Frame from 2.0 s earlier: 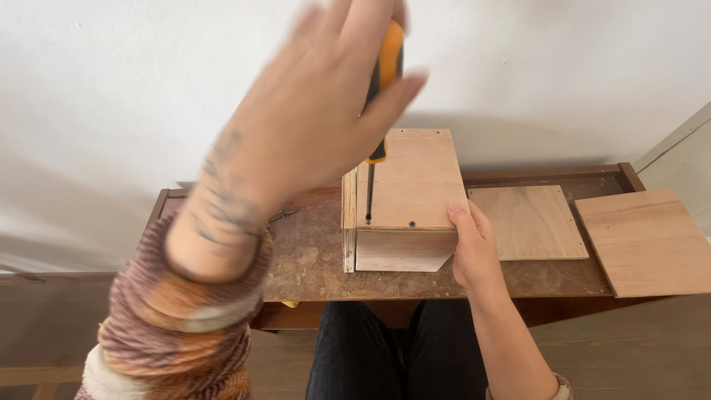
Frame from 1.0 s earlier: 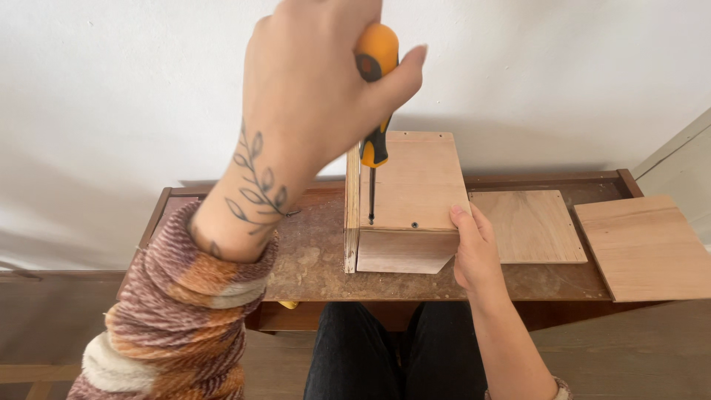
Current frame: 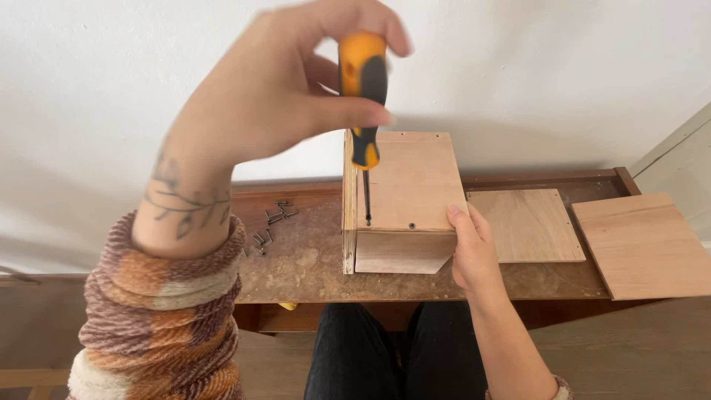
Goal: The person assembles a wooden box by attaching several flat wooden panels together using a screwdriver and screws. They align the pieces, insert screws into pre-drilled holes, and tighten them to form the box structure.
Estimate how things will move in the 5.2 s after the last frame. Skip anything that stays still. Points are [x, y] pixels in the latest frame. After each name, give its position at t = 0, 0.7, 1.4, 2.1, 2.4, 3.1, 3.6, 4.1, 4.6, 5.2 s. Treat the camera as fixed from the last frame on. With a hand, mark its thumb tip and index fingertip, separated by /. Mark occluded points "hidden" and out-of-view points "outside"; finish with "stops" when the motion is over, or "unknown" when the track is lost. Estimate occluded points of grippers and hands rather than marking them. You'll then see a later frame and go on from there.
orange and black screwdriver: [364, 124] [367, 119] [366, 118] [358, 118] [357, 119] [369, 125] [363, 120] [308, 162] [297, 194] [303, 202]
small dark screw: [368, 221] [366, 221] [365, 222] [368, 218] [367, 218] [369, 218] [369, 215] [370, 216] [371, 217] [356, 203]
left hand: [386, 103]/[393, 57] [434, 100]/[391, 27] [436, 88]/[389, 29] [394, 78]/[354, 35] [355, 97]/[393, 28] [375, 114]/[406, 48] [385, 57]/[337, 55] [331, 169]/[329, 153] [325, 204]/[317, 186] [330, 213]/[327, 194]
right hand: [453, 207]/[435, 196] [448, 207]/[473, 182] [360, 224]/[374, 220] [372, 236]/[392, 211] [376, 233]/[394, 210] [355, 221]/[369, 224] [354, 216]/[372, 221] [367, 215]/[361, 215] [371, 219]/[371, 219] [365, 196]/[345, 182]

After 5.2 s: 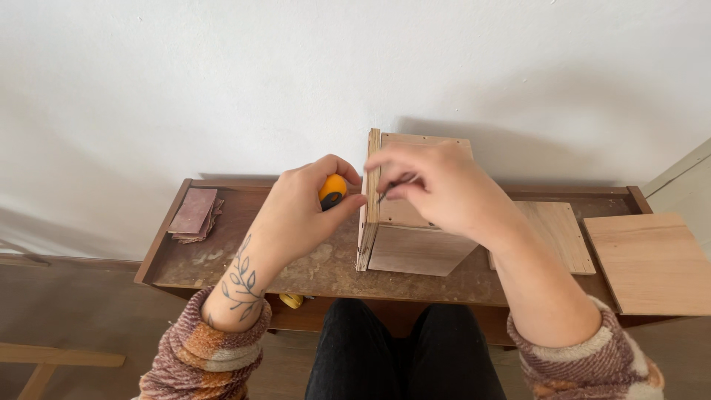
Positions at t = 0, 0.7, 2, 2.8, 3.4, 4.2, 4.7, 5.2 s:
orange and black screwdriver: [332, 192] [260, 229] [489, 106] [491, 90] [481, 95] [494, 121] [469, 138] [485, 133]
small dark screw: hidden [421, 221] [438, 217] [438, 220] [437, 218] [437, 216] [439, 217] [443, 216]
left hand: [357, 204]/[355, 186] [265, 232]/[256, 235] [519, 96]/[499, 58] [507, 87]/[491, 59] [544, 100]/[507, 91] [515, 107]/[489, 82] [526, 124]/[505, 81] [530, 109]/[549, 66]
right hand: [390, 191]/[372, 177] [388, 223]/[393, 183] [457, 192]/[453, 187] [449, 188]/[449, 202] [471, 213]/[493, 225] [438, 200]/[445, 208] [442, 198]/[433, 195] [459, 160]/[462, 150]

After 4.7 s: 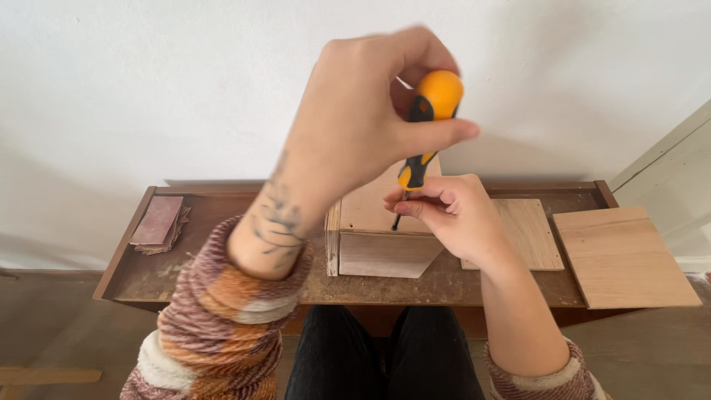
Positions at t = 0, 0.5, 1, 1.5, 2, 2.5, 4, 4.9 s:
orange and black screwdriver: [422, 147] [433, 142] [441, 123] [416, 133] [418, 143] [430, 112] [429, 134] [417, 129]
left hand: [471, 134]/[445, 90] [468, 121]/[488, 74] [500, 106]/[450, 65] [465, 89]/[398, 68] [462, 127]/[423, 79] [474, 86]/[413, 66] [476, 110]/[455, 42] [469, 99]/[424, 34]
right hand: [404, 206]/[394, 203] [414, 169]/[417, 158] [419, 167]/[426, 158] [387, 172]/[423, 164] [418, 181]/[427, 163] [412, 175]/[433, 168] [423, 162]/[423, 162] [411, 156]/[438, 149]

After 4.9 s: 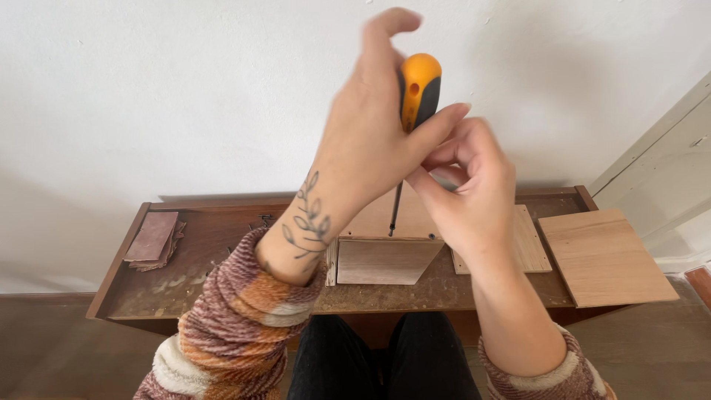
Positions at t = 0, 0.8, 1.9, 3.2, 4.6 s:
orange and black screwdriver: [411, 139] [409, 139] [409, 136] [173, 149] [14, 307]
left hand: [457, 111]/[416, 55] [448, 110]/[405, 70] [457, 122]/[403, 84] [187, 67]/[124, 39] [0, 242]/outside
right hand: [406, 164]/[431, 157] [394, 176]/[425, 162] [385, 234]/[386, 200] [393, 230]/[383, 225] [269, 244]/[253, 245]

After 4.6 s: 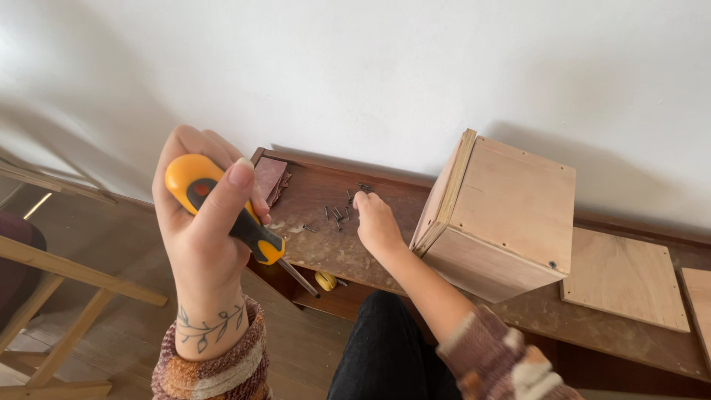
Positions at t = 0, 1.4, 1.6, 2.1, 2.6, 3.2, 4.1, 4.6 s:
orange and black screwdriver: [242, 222] outside outside outside outside outside outside outside
left hand: [248, 160]/[227, 186] outside outside outside outside outside outside outside
right hand: [371, 217]/[356, 213] [560, 274]/[570, 232] [559, 274]/[570, 232] [559, 273]/[572, 228] [557, 273]/[573, 229] [559, 273]/[554, 263] [648, 239]/outside [692, 215]/outside

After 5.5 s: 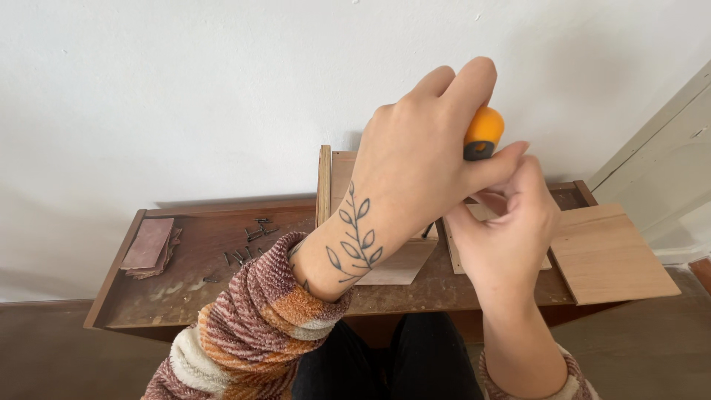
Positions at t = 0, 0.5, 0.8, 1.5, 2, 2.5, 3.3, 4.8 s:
orange and black screwdriver: [471, 158] [464, 173] [459, 159] [480, 146] [474, 156] [470, 159] [469, 159] [469, 150]
left hand: [520, 150]/[465, 115] [491, 164]/[523, 131] [514, 146]/[450, 107] [506, 142]/[466, 107] [506, 154]/[489, 101] [504, 147]/[516, 108] [505, 156]/[498, 101] [519, 131]/[506, 94]
right hand: [442, 187]/[483, 184] [455, 190]/[454, 174] [426, 182]/[456, 158] [452, 182]/[479, 183] [442, 183]/[477, 178] [460, 179]/[461, 168] [460, 181]/[461, 168] [450, 190]/[466, 131]

